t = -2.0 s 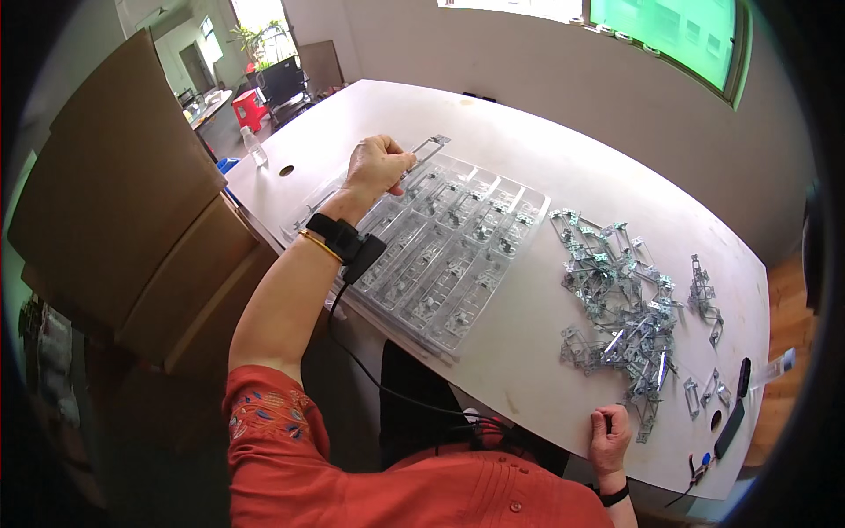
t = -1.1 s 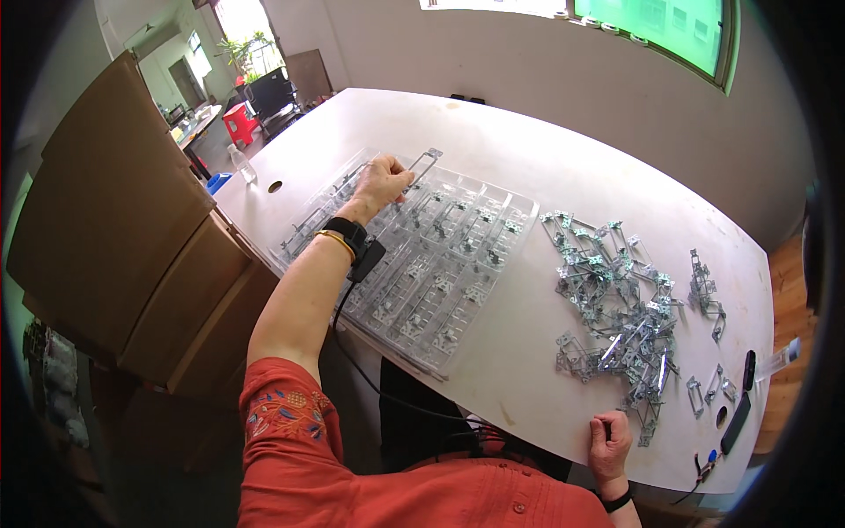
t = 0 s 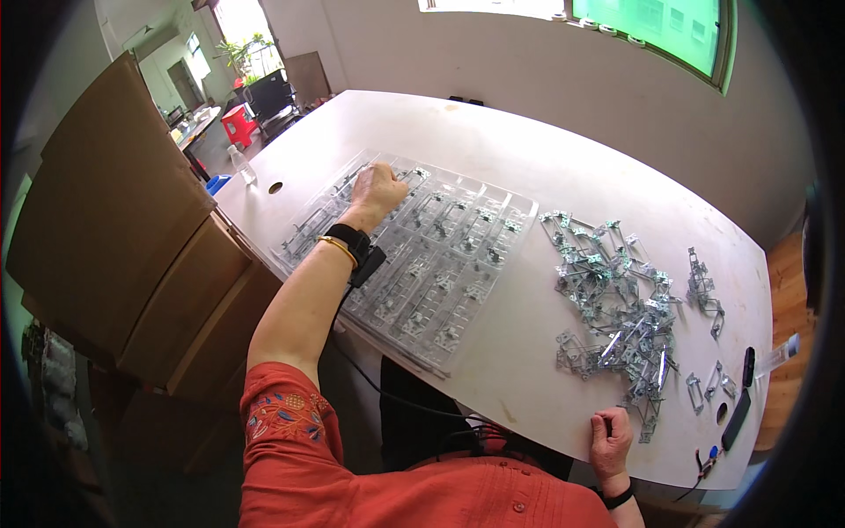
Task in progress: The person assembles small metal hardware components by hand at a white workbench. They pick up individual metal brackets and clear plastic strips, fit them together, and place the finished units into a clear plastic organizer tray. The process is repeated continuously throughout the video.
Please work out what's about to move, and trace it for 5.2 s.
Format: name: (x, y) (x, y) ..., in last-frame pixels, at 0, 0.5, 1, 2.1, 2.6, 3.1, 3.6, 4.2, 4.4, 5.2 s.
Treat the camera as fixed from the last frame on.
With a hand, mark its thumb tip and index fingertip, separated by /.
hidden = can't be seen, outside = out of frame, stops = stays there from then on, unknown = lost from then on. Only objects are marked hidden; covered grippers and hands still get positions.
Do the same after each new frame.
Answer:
left hand: (397, 187)/(393, 186) (400, 194)/(392, 193) (392, 181)/(391, 179) (469, 331)/(472, 306) (530, 405)/(532, 398) (520, 382)/(524, 378) (510, 373)/(513, 370) (505, 369)/(506, 367) (506, 376)/(507, 375) (504, 377)/(508, 374)

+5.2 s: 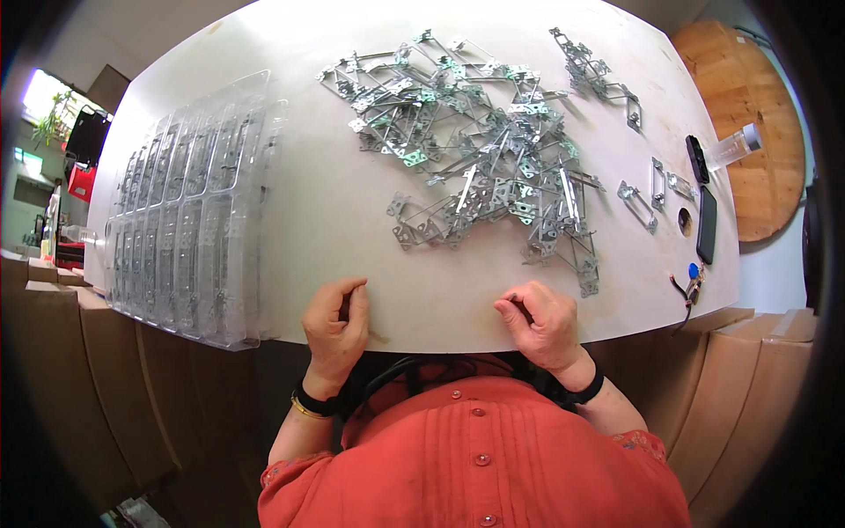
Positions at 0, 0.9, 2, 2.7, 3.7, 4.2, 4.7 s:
silver rectangular metal bracket: hidden hidden hidden hidden (447, 179) (450, 188) (417, 207)
left hand: (358, 287)/(361, 282) (410, 253)/(399, 227) (376, 248)/(366, 220) (430, 222)/(417, 207) (423, 194)/(420, 195) (424, 195)/(418, 198) (396, 188)/(394, 198)

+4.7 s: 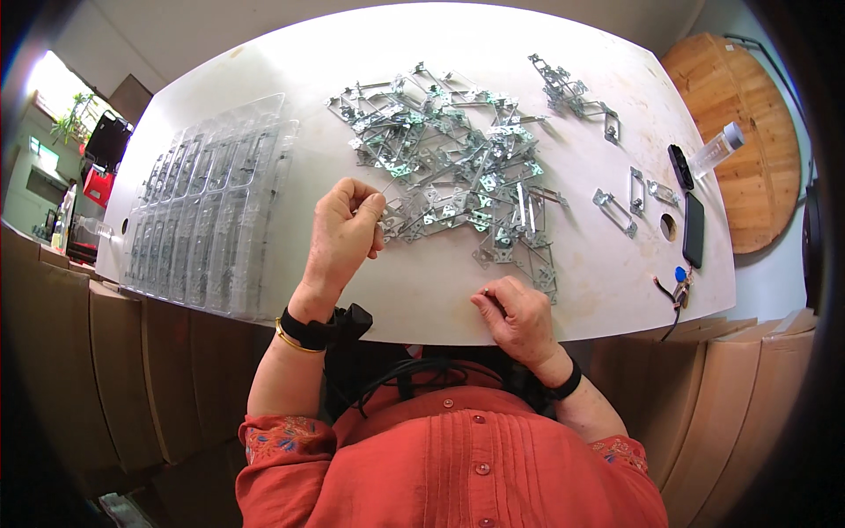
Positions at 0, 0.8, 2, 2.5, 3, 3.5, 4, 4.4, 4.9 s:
silver rectangular metal bracket: (400, 211) (395, 280) (404, 290) (395, 291) (397, 287) (404, 286) stops
left hand: (382, 194)/(381, 204) (366, 267)/(367, 274) (381, 282)/(383, 285) (372, 280)/(379, 273) (386, 301)/(386, 273) (396, 299)/(394, 271) stops
right hand: (476, 298)/(487, 295) (479, 295)/(490, 292) (492, 288)/(489, 279) (457, 299)/(455, 289) (456, 296)/(454, 286) (460, 293)/(457, 284) stops

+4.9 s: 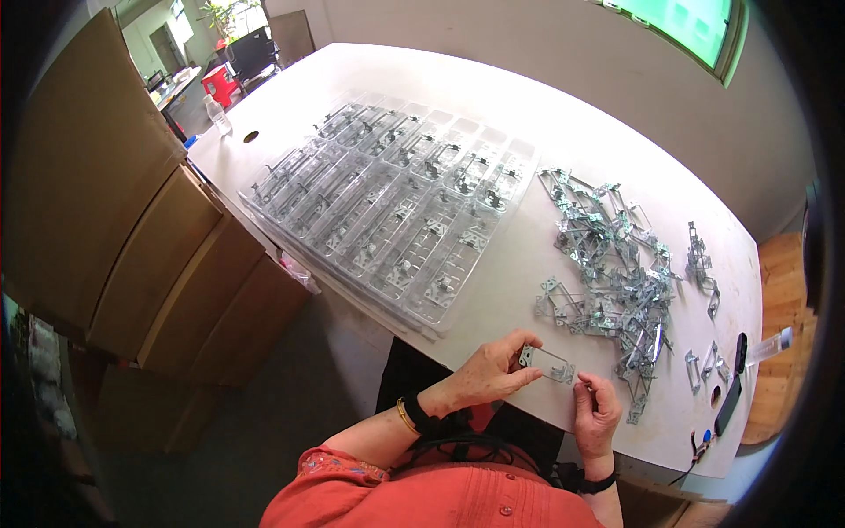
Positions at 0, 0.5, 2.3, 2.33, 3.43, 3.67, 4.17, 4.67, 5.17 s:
left hand: (538, 373)/(538, 344) (531, 375)/(536, 349) (519, 380)/(526, 354) stops

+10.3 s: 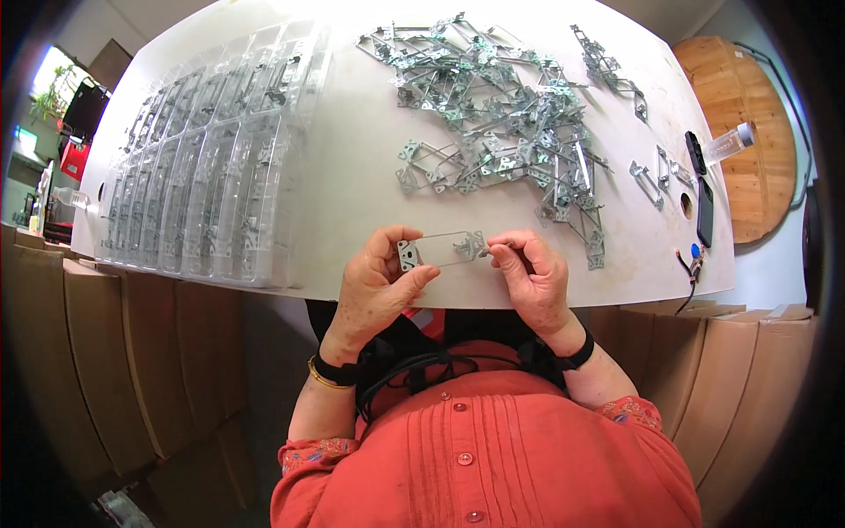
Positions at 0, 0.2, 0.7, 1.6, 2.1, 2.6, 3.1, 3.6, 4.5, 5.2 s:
left hand: (431, 272)/(417, 235) (432, 272)/(417, 236) (432, 272)/(417, 235) (431, 272)/(417, 235) (431, 271)/(416, 236) (432, 271)/(416, 235) (431, 271)/(416, 235) (428, 268)/(417, 233) (433, 224)/(410, 214) (461, 239)/(433, 223)
right hand: (493, 248)/(495, 242) (493, 248)/(494, 244) (491, 251)/(494, 248) (490, 249)/(493, 247) (490, 251)/(493, 246) (487, 252)/(495, 251) (486, 252)/(493, 249) (491, 249)/(498, 250) (463, 271)/(474, 269) (455, 277)/(460, 271)

